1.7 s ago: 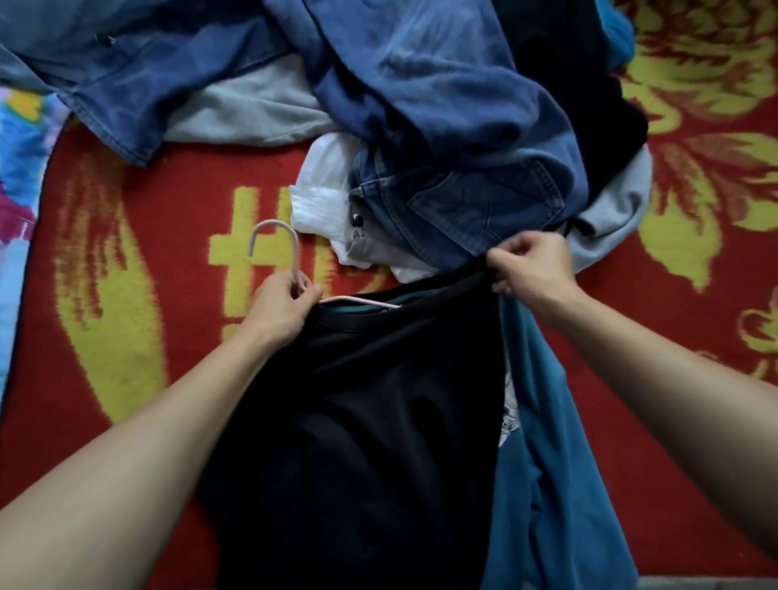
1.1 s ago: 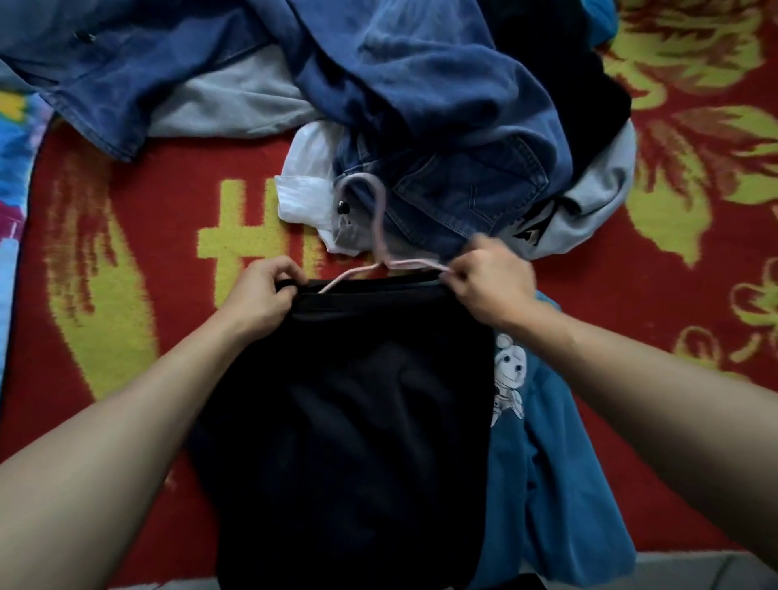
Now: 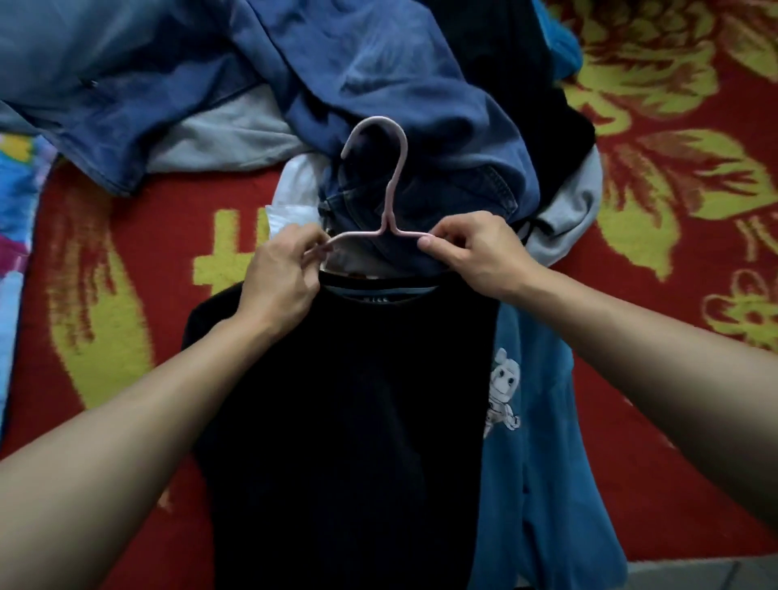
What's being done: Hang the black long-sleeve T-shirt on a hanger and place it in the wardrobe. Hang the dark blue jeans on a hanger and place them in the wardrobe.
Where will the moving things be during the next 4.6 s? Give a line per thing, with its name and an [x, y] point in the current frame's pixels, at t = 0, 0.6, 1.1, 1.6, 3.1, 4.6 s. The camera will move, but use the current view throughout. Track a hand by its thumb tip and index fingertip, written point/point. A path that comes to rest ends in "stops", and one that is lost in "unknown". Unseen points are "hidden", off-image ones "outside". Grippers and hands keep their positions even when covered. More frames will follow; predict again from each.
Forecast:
black and teal long-sleeve T-shirt: [389, 438] [388, 508] hidden hidden hidden hidden

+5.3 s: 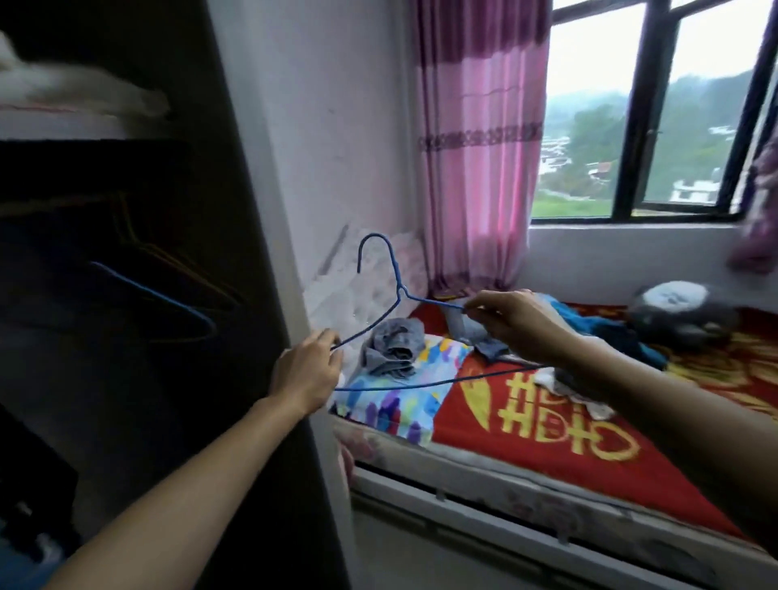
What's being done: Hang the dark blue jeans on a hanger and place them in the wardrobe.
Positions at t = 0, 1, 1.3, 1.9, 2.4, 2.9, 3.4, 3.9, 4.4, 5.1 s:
blue wire hanger: [407, 335] [768, 394] [769, 398] [722, 438] [714, 437] stops
dark blue jeans: [492, 344] [492, 344] [492, 344] [492, 344] [592, 356] [573, 383] [577, 395] [585, 400] [590, 399] [611, 425]
left hand: [340, 346]/[337, 343] [614, 381]/[609, 383] [634, 380]/[630, 382] [617, 393]/[611, 390] [589, 387]/[583, 390] [557, 424]/[556, 422] [556, 407]/[553, 410] [554, 411]/[552, 411] [552, 422]/[553, 420] [575, 448]/[574, 444]
right hand: [469, 312]/[462, 311] outside outside [739, 439]/[733, 445] [669, 412]/[666, 411] [608, 413]/[610, 415] [597, 404]/[602, 412] [618, 408]/[621, 409] [608, 428]/[612, 439] [631, 494]/[626, 483]

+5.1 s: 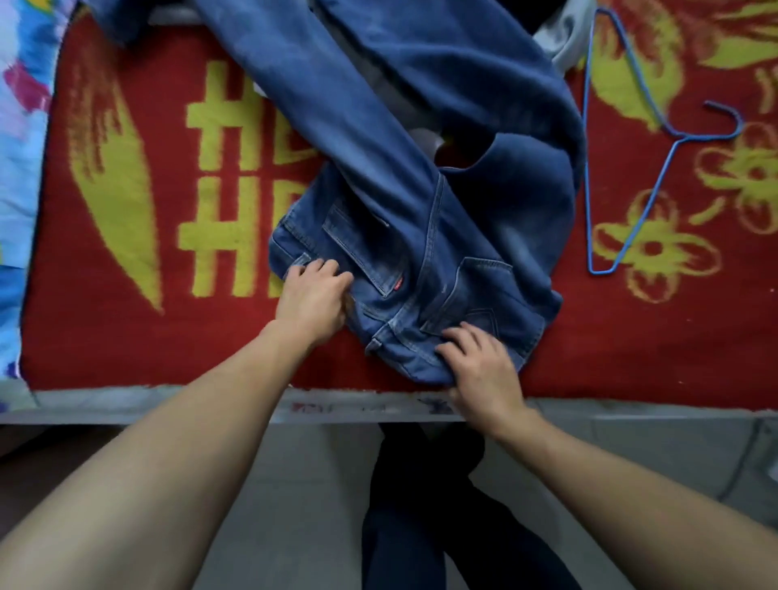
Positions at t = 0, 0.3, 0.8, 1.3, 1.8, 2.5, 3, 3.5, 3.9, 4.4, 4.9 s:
dark blue jeans: [425, 207] [404, 202] [367, 272] outside hidden hidden hidden [405, 514] [427, 155] [441, 200] [443, 208]
left hand: [347, 302]/[346, 285] [309, 327]/[313, 326] [371, 564]/[320, 455] unknown
right hand: [449, 388]/[442, 356] [576, 354]/[559, 329] outside unknown

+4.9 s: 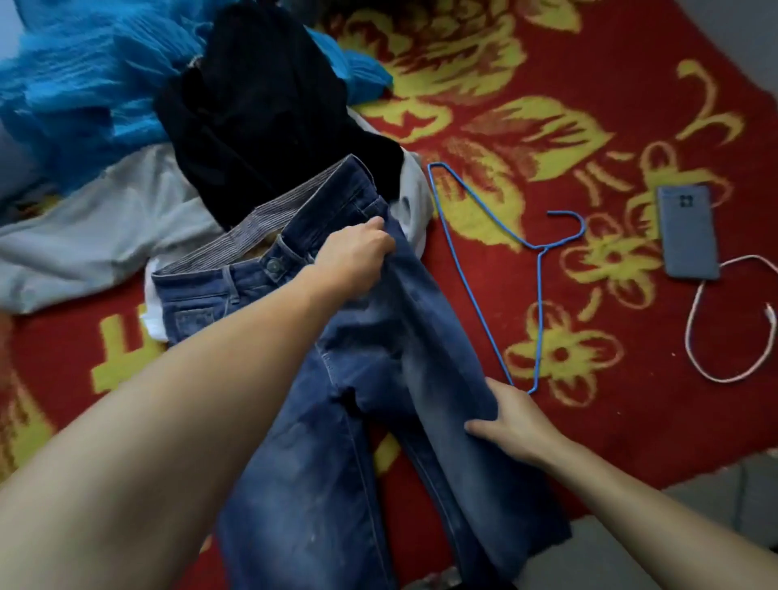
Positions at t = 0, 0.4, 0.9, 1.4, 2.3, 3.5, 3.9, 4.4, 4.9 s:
blue wire hanger: [507, 262] [507, 262] [507, 262] [507, 262] [494, 245] [207, 259] [242, 321] [226, 353] [269, 514]
dark blue jeans: [365, 389] [263, 447] [265, 456] [249, 462] [280, 422] [200, 399] [239, 402] [213, 397] [260, 434]
left hand: [375, 252]/[388, 252] [148, 351]/[171, 341] [227, 498]/[237, 485] [179, 513]/[194, 491] [292, 359]/[277, 320] [101, 306]/[93, 294] [180, 307]/[176, 283] [142, 248]/[142, 253] [154, 293]/[146, 276]
right hand: [465, 427]/[467, 403] outside/[330, 575] outside [295, 589]/[311, 570] [528, 201]/[515, 224] [176, 240]/[195, 254] [209, 352]/[221, 337] [197, 372]/[199, 363] [250, 537]/[249, 527]

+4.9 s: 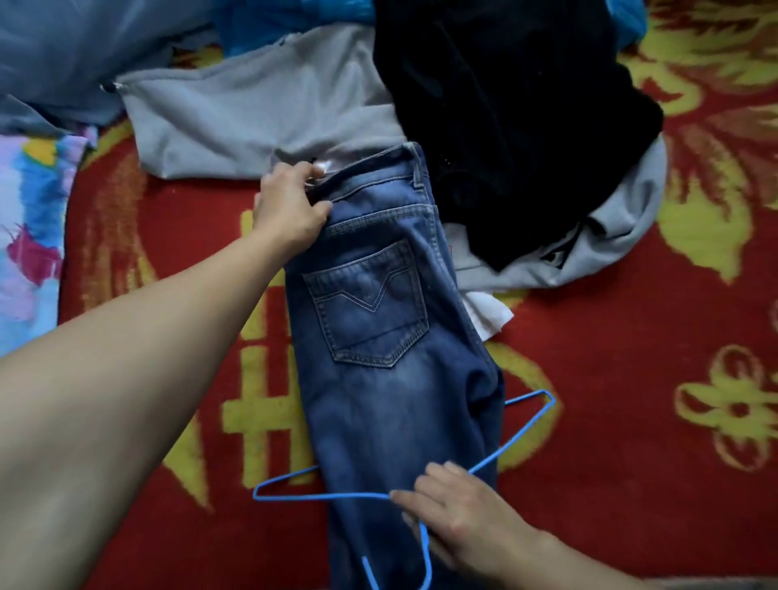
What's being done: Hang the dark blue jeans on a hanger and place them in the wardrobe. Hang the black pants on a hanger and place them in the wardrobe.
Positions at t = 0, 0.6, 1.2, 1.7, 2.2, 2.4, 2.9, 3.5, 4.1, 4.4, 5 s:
blue wire hanger: [411, 480] [413, 563] hidden hidden hidden hidden hidden hidden hidden hidden hidden
dark blue jeans: [395, 389] [403, 414] outside hidden hidden hidden hidden hidden hidden hidden hidden
left hand: [326, 202]/[318, 179] [247, 457]/[253, 452] unknown
right hand: [404, 503]/[395, 490] outside/[426, 571] unknown

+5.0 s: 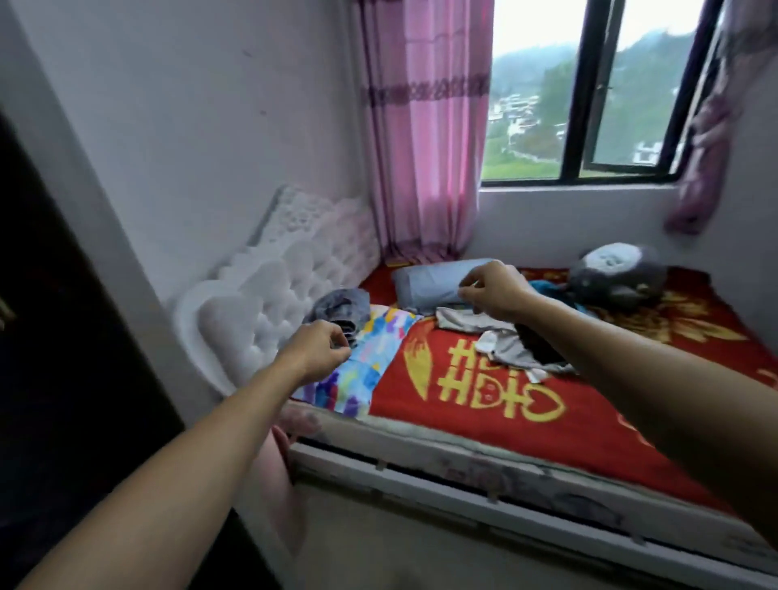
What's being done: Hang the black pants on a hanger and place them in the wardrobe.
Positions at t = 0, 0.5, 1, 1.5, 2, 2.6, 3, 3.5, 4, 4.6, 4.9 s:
black pants: [545, 338] [545, 338] [545, 338] [545, 338] [551, 331] [550, 355] [549, 369] [555, 311] [518, 310] [421, 355] [331, 425]
left hand: [349, 352]/[347, 355] [480, 305]/[476, 308] [528, 307]/[523, 311] [522, 345]/[523, 345] [504, 373]/[505, 373] [547, 376]/[546, 379] [544, 365]/[542, 365] [538, 249]/[528, 257] [485, 201]/[482, 206] [380, 300]/[388, 305] [252, 354]/[254, 379]
right hand: [462, 295]/[460, 299] [581, 287]/[581, 293] [604, 310]/[604, 314] [570, 344]/[571, 348] [550, 356]/[550, 354] [568, 383]/[574, 381] [602, 385]/[595, 384] [601, 258]/[598, 262] [573, 197]/[570, 201] [453, 253]/[463, 258] [341, 281]/[357, 292]

